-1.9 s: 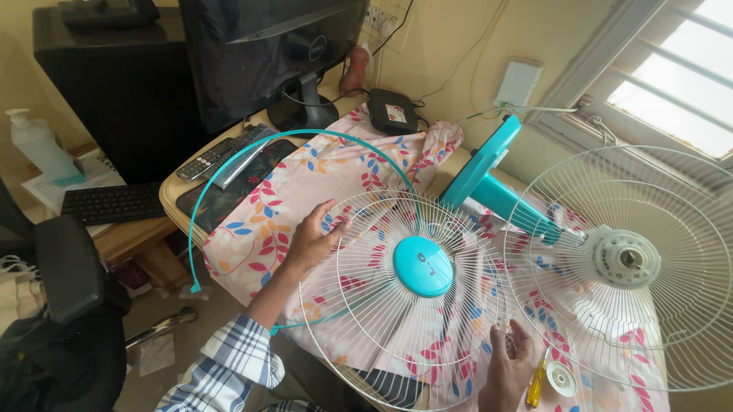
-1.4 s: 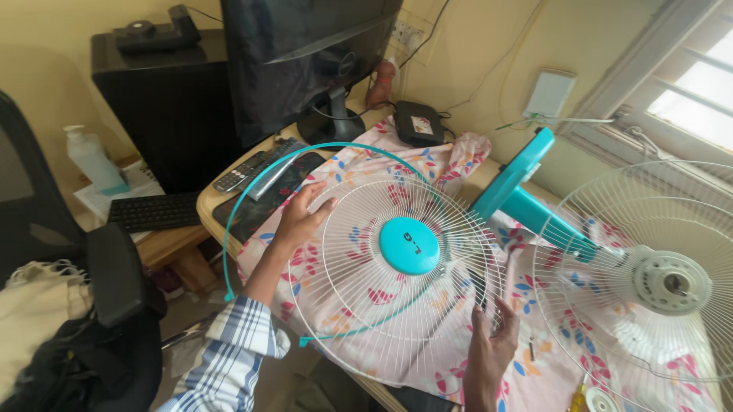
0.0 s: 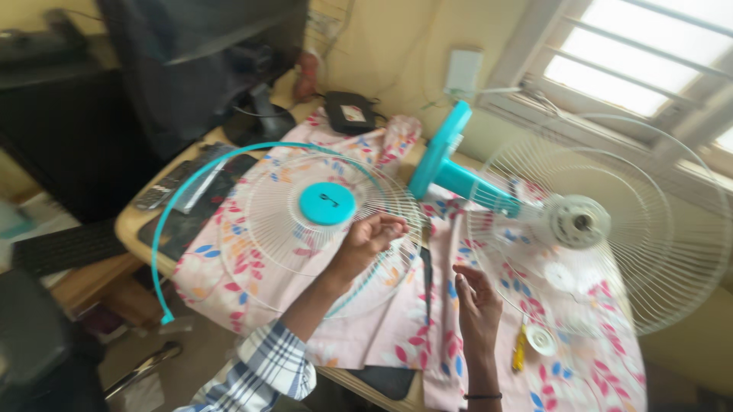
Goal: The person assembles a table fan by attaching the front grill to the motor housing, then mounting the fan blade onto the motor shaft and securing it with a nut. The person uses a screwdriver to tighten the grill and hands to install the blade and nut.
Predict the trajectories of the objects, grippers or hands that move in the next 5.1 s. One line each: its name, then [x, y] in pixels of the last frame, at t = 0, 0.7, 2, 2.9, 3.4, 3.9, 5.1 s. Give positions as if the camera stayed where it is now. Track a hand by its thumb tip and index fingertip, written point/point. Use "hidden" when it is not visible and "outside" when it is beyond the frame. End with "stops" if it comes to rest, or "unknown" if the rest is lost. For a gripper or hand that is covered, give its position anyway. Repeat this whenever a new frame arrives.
teal table fan body with rear grill: [569, 221] [569, 221] [571, 215] [555, 219] [504, 226] [497, 218] [507, 224]
translucent white three-wing fan blade: [559, 277] [559, 277] [559, 277] [559, 277] [559, 277] [559, 277] [569, 289]
left hand: [397, 229]/[402, 223] [489, 237]/[474, 230] [470, 199]/[482, 209] [440, 173]/[451, 188] [408, 170]/[410, 187] [456, 200]/[456, 190] [491, 222]/[483, 213]
right hand: [460, 277]/[458, 268] [529, 329]/[525, 321] [537, 339]/[538, 330] [603, 339]/[602, 313] [493, 335]/[513, 318] [488, 332]/[493, 317] [537, 283]/[570, 275]

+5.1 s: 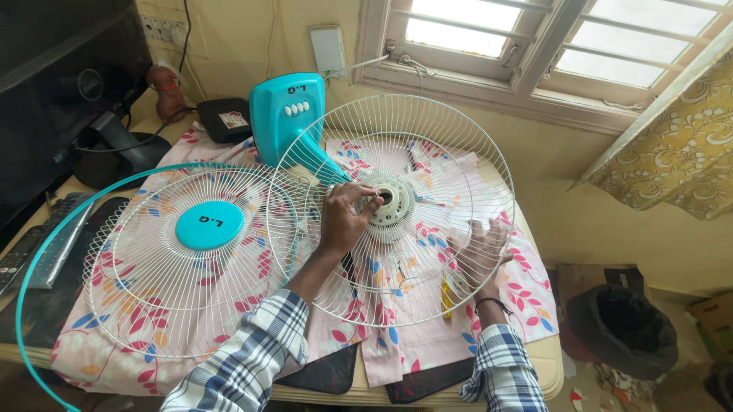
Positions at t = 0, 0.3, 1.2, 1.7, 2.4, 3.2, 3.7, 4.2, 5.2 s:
translucent white three-wing fan blade: [478, 237] [475, 236] [591, 264] [654, 273] [462, 187] [418, 149] [424, 153] [421, 155] [406, 156]
left hand: [382, 201]/[373, 195] [382, 200]/[375, 193] [389, 196]/[382, 191] [388, 195]/[380, 190] [388, 209]/[377, 191] [410, 210]/[382, 174] [403, 206]/[389, 178] [401, 209]/[393, 179] [403, 210]/[381, 178]
right hand: [451, 241]/[475, 224] [450, 239]/[472, 220] [554, 276]/[592, 271] [620, 275]/[668, 282] [442, 221]/[476, 195] [433, 165]/[434, 147] [437, 169]/[439, 150] [433, 170]/[436, 153] [416, 180]/[433, 155]

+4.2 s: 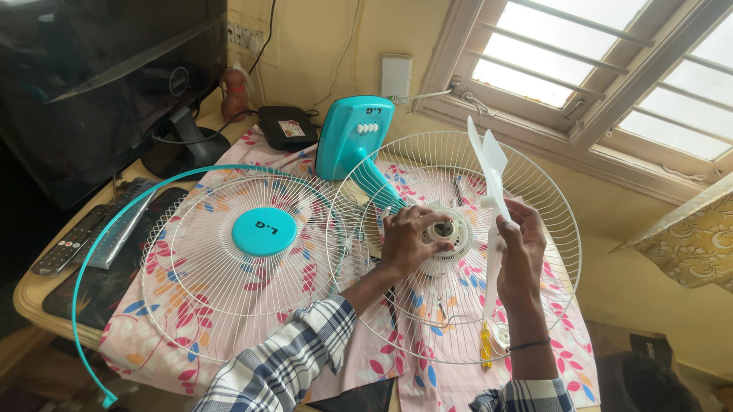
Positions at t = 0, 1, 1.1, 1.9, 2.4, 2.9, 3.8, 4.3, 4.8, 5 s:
translucent white three-wing fan blade: [494, 204] [477, 202] [471, 204] [457, 207] [446, 215] [443, 222] [447, 215] stops
left hand: [452, 250]/[448, 218] [454, 251]/[436, 215] [455, 251]/[433, 210] [453, 252]/[433, 216] [452, 252]/[431, 219] [445, 246]/[435, 213] [442, 249]/[439, 226] [446, 248]/[440, 224] [444, 252]/[441, 231] [446, 253]/[438, 237]
right hand: [502, 220]/[504, 203] [482, 228]/[502, 205] [476, 231]/[501, 205] [468, 230]/[477, 215] [453, 239]/[469, 221] [441, 247]/[462, 225] [440, 248]/[462, 226] [444, 242]/[463, 220] stops

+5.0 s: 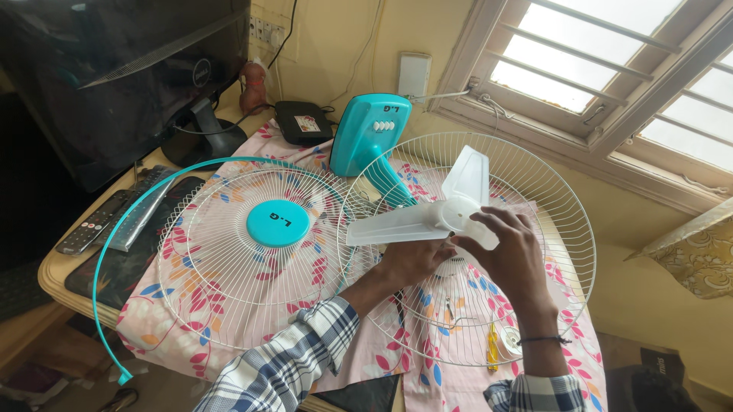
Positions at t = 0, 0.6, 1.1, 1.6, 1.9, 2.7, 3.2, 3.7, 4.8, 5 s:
translucent white three-wing fan blade: [457, 213] [453, 217] [458, 220] [457, 223] [458, 226] [465, 228] [462, 224] [466, 229] stops
left hand: [458, 253]/[450, 236] [451, 249]/[453, 228] [453, 246]/[450, 234] [448, 285]/[437, 235] [439, 267]/[432, 266] [464, 226]/[463, 222] [461, 224]/[459, 221] [460, 225]/[462, 222] [452, 217]/[457, 215] [455, 224]/[460, 217]
right hand: [456, 241]/[473, 217] [488, 219]/[477, 215] [481, 229]/[470, 223] [478, 236]/[468, 230] [479, 238]/[469, 233] [482, 240]/[471, 235] [483, 235]/[495, 222] [474, 249]/[488, 252] [490, 225]/[499, 214] [491, 235]/[504, 232]

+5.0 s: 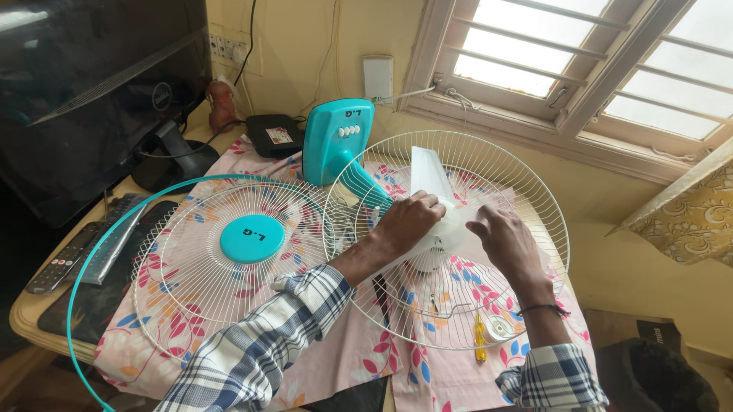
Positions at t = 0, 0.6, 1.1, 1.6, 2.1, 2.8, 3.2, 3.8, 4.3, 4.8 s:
left hand: [431, 217]/[434, 210] [433, 216]/[437, 213] [446, 214]/[443, 212] [453, 206]/[451, 205] [439, 213]/[453, 202] [451, 211]/[452, 207] [450, 207]/[452, 205] [444, 204]/[452, 201] [446, 202]/[441, 202] [448, 203]/[442, 200]
right hand: [467, 224]/[479, 220] [465, 240]/[484, 247] [470, 237]/[483, 240] [471, 243]/[476, 236] [474, 241]/[477, 217] [465, 244]/[473, 225] [487, 204]/[492, 191] [468, 204]/[469, 190] [471, 205]/[471, 192] [474, 213]/[481, 202]

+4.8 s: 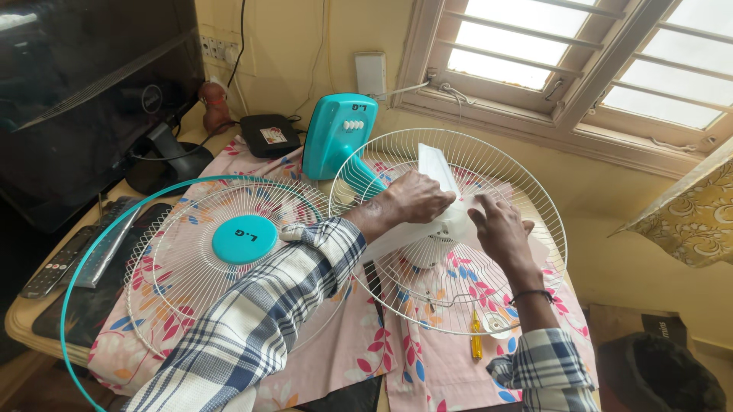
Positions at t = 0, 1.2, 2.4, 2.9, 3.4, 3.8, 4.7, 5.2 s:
left hand: [443, 203]/[437, 200] [446, 203]/[441, 199] [440, 211]/[460, 197] [449, 202]/[460, 191] [457, 200]/[454, 202] [457, 202]/[454, 203] [454, 204]/[453, 199] [442, 197]/[452, 191]
right hand: [470, 212]/[477, 201] [451, 233]/[466, 215] [487, 219]/[477, 204] [483, 220]/[474, 206] [480, 224]/[476, 209] [467, 235]/[476, 214] [456, 252]/[457, 227] [492, 209]/[504, 180]

